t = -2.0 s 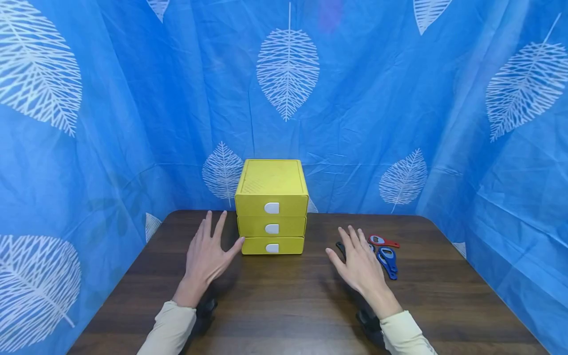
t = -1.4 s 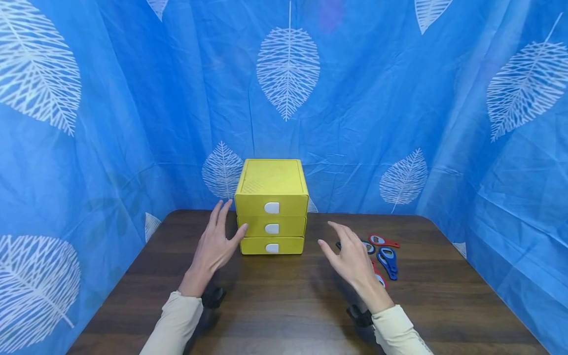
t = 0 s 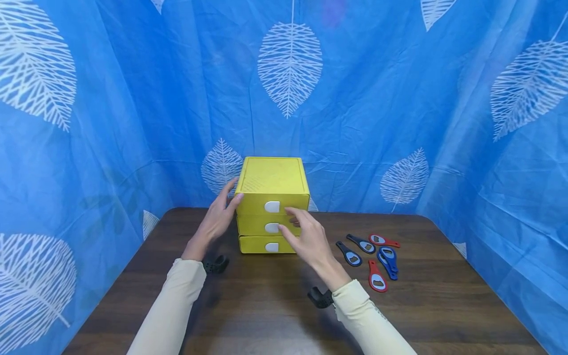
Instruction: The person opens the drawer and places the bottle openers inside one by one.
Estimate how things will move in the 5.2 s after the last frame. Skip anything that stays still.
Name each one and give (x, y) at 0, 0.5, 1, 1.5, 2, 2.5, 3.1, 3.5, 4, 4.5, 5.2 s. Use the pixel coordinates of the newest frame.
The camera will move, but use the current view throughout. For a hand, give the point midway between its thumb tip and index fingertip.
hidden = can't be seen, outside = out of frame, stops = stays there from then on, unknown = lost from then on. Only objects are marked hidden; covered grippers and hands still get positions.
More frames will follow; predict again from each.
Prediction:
yellow drawer with white handle: (272, 204) (272, 204) (272, 204) (273, 204) (272, 205) (272, 209) (272, 214) (272, 217) (272, 223) (272, 228) (273, 235)
right hand: (284, 219) (279, 213) (277, 209) (279, 205) (280, 207) (281, 211) (280, 217) (280, 222) (280, 230) (281, 237) (282, 246)

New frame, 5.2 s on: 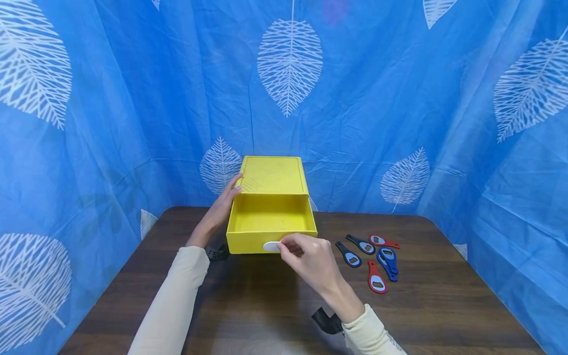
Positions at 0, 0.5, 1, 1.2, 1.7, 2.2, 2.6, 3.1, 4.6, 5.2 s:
right hand: (281, 248) (282, 254) (282, 255) (284, 253) (302, 239) (322, 225) (338, 216) (349, 220) (349, 257) (352, 259)

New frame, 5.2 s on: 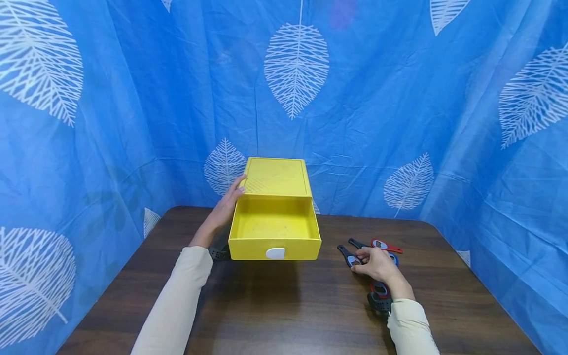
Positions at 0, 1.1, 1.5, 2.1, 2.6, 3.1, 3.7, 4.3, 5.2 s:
black bottle opener: (350, 257) (347, 222) (341, 214) (324, 213) (305, 209) (295, 210) (283, 214) (274, 217) (272, 225)
right hand: (356, 264) (355, 228) (349, 222) (332, 221) (313, 217) (302, 217) (289, 220) (280, 219) (292, 211)

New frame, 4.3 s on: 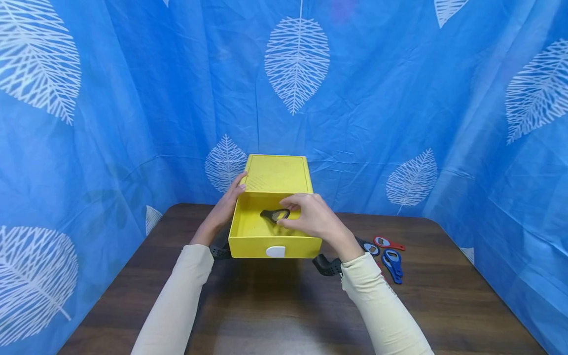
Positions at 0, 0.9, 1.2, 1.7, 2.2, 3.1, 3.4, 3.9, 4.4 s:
right hand: (281, 217) (292, 209) (308, 206) (328, 212) (344, 218) (361, 233) (365, 238) (370, 244) (370, 247)

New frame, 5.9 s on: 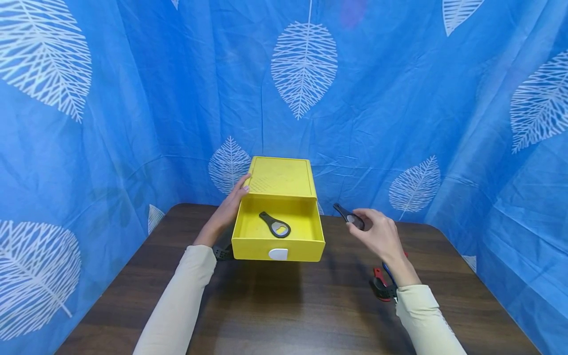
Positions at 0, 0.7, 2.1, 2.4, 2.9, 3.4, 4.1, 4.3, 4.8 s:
black bottle opener: (350, 217) (333, 207) (298, 211) (298, 223) (297, 228) stops
right hand: (354, 220) (338, 211) (301, 216) (302, 216) (303, 215) (308, 213) (303, 235) (299, 242) (291, 255)

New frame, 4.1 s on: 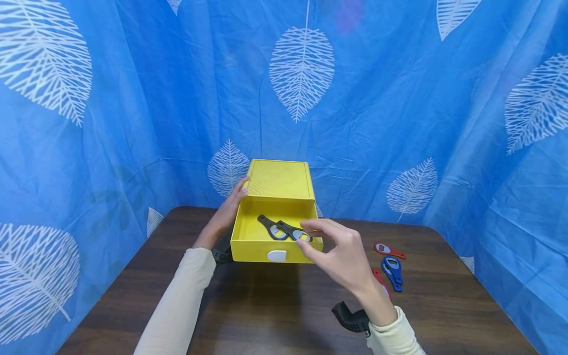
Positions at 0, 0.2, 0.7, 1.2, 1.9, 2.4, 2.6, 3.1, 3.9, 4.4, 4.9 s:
yellow drawer with white handle: (277, 245) (277, 245) (277, 245) (278, 244) (278, 241) (277, 234) (277, 230) (276, 223) (277, 216) (278, 211) (277, 209)
right hand: (302, 236) (298, 243) (289, 256) (285, 256) (288, 251) (286, 241) (285, 237) (285, 226) (286, 216) (285, 211) (285, 209)

